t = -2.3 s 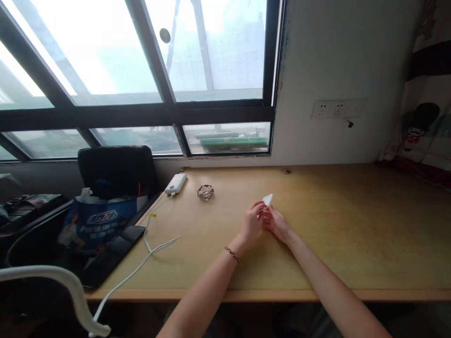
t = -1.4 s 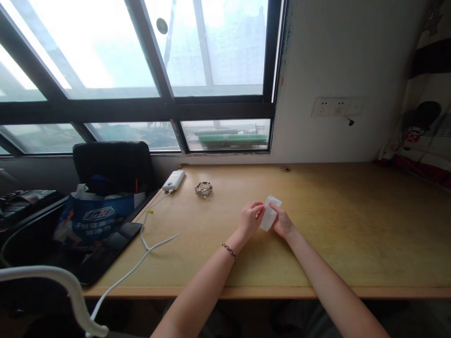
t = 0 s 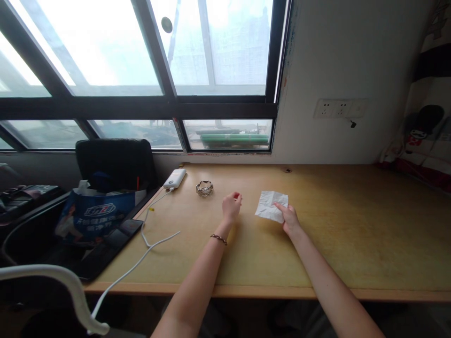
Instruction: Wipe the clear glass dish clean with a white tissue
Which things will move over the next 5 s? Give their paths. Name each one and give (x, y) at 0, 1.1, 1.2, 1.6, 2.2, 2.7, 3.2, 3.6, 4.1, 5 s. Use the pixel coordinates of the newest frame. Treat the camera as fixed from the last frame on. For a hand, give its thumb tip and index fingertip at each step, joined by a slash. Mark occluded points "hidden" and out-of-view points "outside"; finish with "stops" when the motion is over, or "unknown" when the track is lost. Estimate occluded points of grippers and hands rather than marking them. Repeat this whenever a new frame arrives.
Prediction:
clear glass dish: (204, 189) (266, 202) (265, 200) (262, 200) (259, 200) (269, 208) (266, 204) (256, 208) (263, 210) (261, 202)
white tissue: (271, 206) (270, 220) (268, 219) (269, 218) (271, 202) (271, 202) (271, 201) (263, 202) (268, 213) (266, 220)
left hand: (242, 196)/(242, 197) (266, 216)/(272, 212) (265, 214)/(268, 206) (263, 211)/(257, 198) (256, 206)/(251, 200) (261, 214)/(263, 201) (256, 205)/(264, 205) (250, 201)/(260, 203) (257, 204)/(260, 207) (266, 215)/(257, 201)
right hand: (275, 204)/(276, 201) (269, 204)/(270, 197) (269, 203)/(269, 196) (268, 205)/(271, 193) (279, 199)/(279, 190) (279, 198)/(269, 194) (278, 200)/(273, 192) (267, 206)/(263, 195) (272, 201)/(264, 202) (268, 207)/(266, 207)

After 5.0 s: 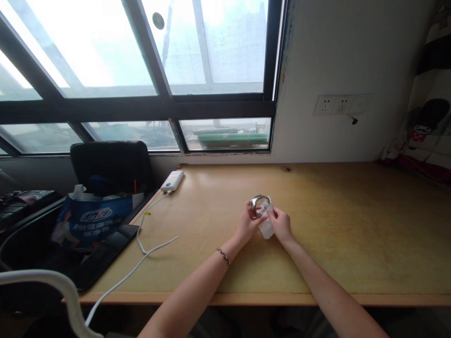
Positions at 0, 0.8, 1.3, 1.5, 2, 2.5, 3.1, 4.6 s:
clear glass dish: (260, 206) (263, 212) (261, 212) (259, 215) (262, 210) (264, 215) (263, 212) (265, 211)
left hand: (266, 218)/(256, 203) (264, 214)/(264, 207) (259, 210)/(262, 207) (252, 204)/(264, 210) (266, 219)/(261, 201) (263, 216)/(265, 210) (263, 214)/(261, 200) (264, 216)/(267, 212)
right hand: (268, 210)/(265, 209) (269, 214)/(269, 220) (266, 215)/(267, 220) (267, 213)/(269, 221) (272, 212)/(272, 216) (271, 213)/(270, 216) (264, 215)/(263, 221) (272, 209)/(275, 215)

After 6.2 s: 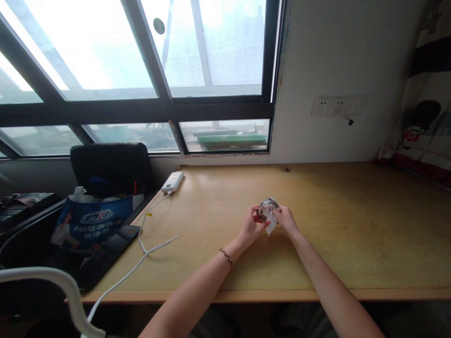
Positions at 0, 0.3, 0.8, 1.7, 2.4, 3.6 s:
clear glass dish: (268, 210) (267, 212) (265, 211) (265, 210) (268, 211) (260, 207)
white tissue: (271, 221) (275, 216) (272, 215) (271, 217) (273, 218) (270, 207)
left hand: (271, 223)/(263, 211) (271, 223)/(264, 206) (266, 217)/(263, 214) (268, 220)/(260, 213) (271, 224)/(265, 209) (251, 203)/(258, 204)
right hand: (272, 208)/(271, 213) (278, 210)/(274, 207) (271, 206)/(271, 213) (273, 206)/(270, 211) (273, 206)/(270, 212) (274, 209)/(269, 198)

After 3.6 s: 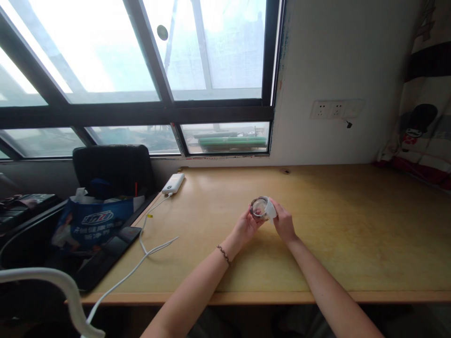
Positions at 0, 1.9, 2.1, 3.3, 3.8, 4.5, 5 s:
white tissue: (270, 208) hidden (267, 214) (267, 217) (266, 211) (256, 206) (263, 214)
left hand: (251, 205)/(258, 205) (253, 209)/(256, 212) (248, 206)/(249, 206) (264, 220)/(264, 212) (257, 210)/(259, 207) (249, 206)/(252, 205) unknown

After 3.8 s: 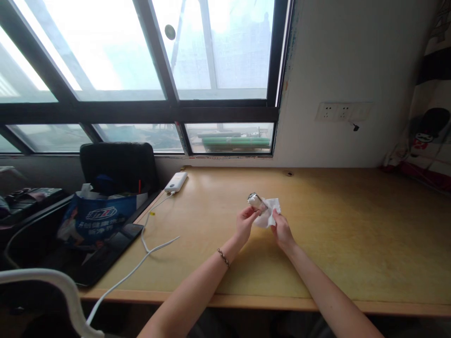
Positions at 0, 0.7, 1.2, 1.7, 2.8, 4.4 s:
clear glass dish: (257, 203) (256, 214) (256, 216) (255, 218) (264, 212) (272, 216)
white tissue: (268, 213) (258, 208) (265, 216) (267, 216) stops
left hand: (259, 212)/(261, 209) (251, 208)/(254, 207) unknown
right hand: (273, 210)/(266, 209) (261, 220)/(254, 209) (267, 212)/(259, 214) (268, 212)/(259, 212) (275, 209)/(272, 206) (280, 210)/(273, 207)

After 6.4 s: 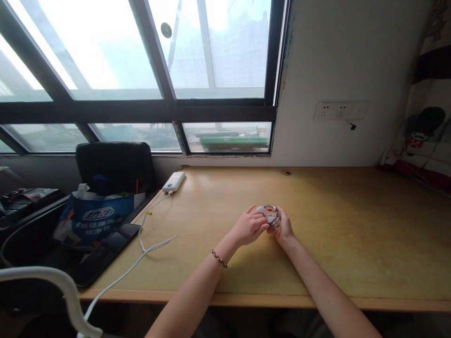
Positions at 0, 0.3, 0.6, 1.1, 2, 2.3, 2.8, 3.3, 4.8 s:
white tissue: (265, 214) (262, 206) (263, 208) (270, 217) (266, 208) (258, 206) (260, 203) (258, 205) (274, 216)
left hand: (268, 226)/(270, 228) (270, 229)/(272, 219) (274, 233)/(275, 218) (272, 227)/(271, 229) (264, 215)/(266, 213) (256, 207)/(260, 207) (260, 210)/(265, 207) (262, 215)/(268, 209) (272, 233)/(282, 222)

